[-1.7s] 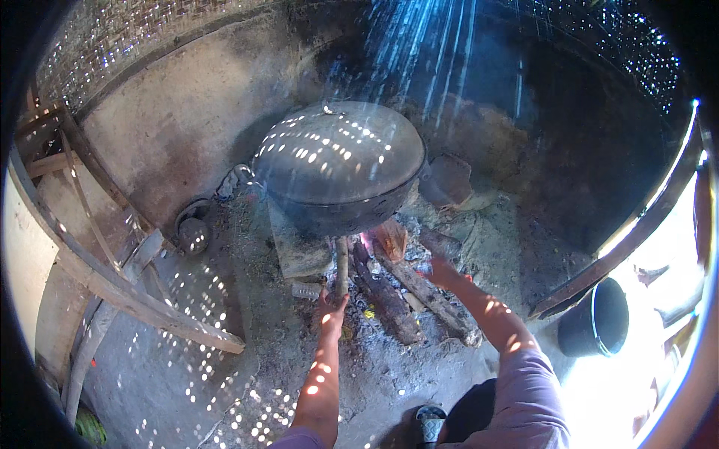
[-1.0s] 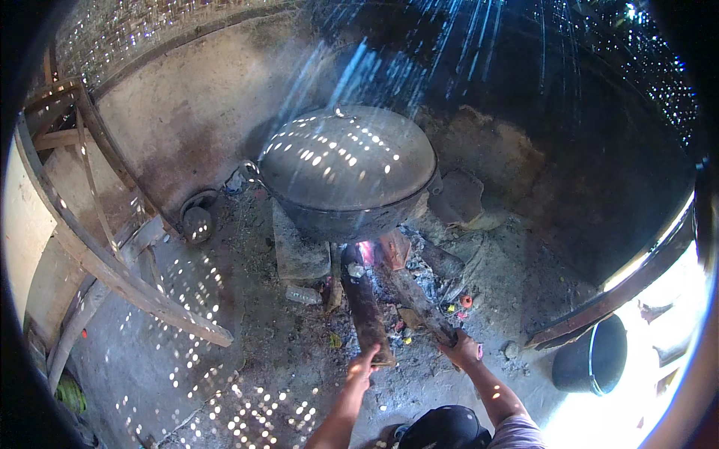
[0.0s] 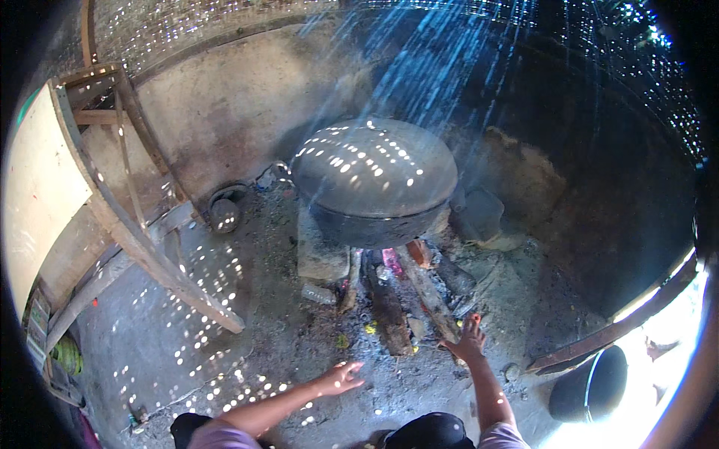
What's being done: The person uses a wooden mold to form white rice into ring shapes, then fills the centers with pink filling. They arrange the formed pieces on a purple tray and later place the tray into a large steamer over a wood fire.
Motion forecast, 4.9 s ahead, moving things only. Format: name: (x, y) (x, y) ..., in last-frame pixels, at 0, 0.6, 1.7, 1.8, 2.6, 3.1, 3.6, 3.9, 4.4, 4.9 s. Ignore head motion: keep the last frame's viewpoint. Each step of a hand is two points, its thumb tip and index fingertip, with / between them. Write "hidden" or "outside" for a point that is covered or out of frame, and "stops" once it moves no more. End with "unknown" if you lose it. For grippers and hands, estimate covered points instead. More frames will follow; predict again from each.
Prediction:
left hand: (362, 384)/(361, 364) (203, 432)/(205, 423) unknown
right hand: (438, 343)/(460, 320) (421, 447)/(422, 434) outside outside unknown

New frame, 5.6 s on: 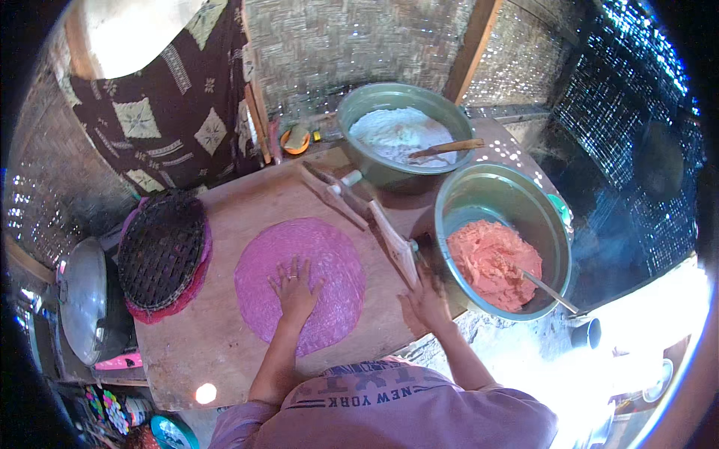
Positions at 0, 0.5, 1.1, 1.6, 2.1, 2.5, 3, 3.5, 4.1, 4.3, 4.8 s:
round purple mesh mat: (300, 286) (314, 279) stops
wooden press mold with cylindrical barrel: (404, 246) (334, 319) (343, 326) (298, 305) (178, 222) (74, 376) (98, 406) (124, 272) (106, 215) (82, 271) (108, 345)
wooden plunger with white peg: (394, 246) (337, 307) (344, 317) (360, 310) (335, 172) (132, 342) (147, 386) (208, 290) (193, 260) (163, 290) (173, 343)
left hand: (321, 283)/(306, 260) (344, 326)/(340, 299) (375, 348)/(369, 339) (329, 349)/(329, 337) (211, 205)/(203, 158) (88, 368)/(73, 338) (89, 407)/(76, 388) (122, 250)/(135, 244) (121, 206)/(133, 192) (95, 254)/(95, 233) (111, 321)/(118, 315)
right hand: (409, 289)/(420, 267) (372, 332)/(364, 312) (347, 273)/(344, 286) (335, 320)/(338, 293) (434, 154)/(421, 149) (434, 296)/(424, 292) (463, 309)/(453, 306) outside outside outside (510, 360)/(512, 349)

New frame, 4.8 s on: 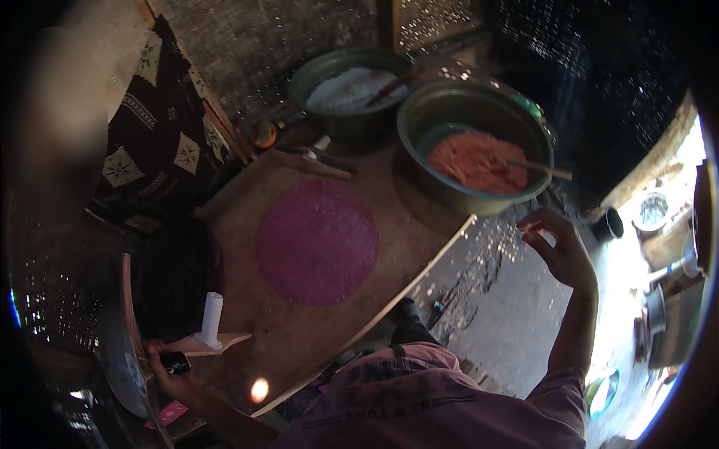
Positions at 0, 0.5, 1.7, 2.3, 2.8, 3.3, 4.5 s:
wooden press mold with cylindrical barrel: (146, 365) (211, 265) (238, 255) (275, 149) (237, 181) (270, 171) (236, 231)
wooden plunger with white peg: (208, 343) (248, 247) (278, 234) (202, 206) (207, 279) (268, 253) (187, 303)
wooden spatula: (393, 86) (386, 92) (395, 100) (350, 97) (303, 142) (236, 135) (252, 207)
left hand: (147, 348)/(152, 342) (201, 241)/(181, 239) (255, 234)/(257, 231) (264, 148)/(254, 137) (265, 176)/(261, 165) (261, 169)/(258, 160) (224, 237)/(212, 235)
right hand: (526, 235)/(524, 225) (398, 86)/(396, 80) (395, 95)/(401, 96) (364, 79)/(372, 89) (357, 120)/(345, 105) (292, 112)/(279, 99) (278, 190)/(257, 189)

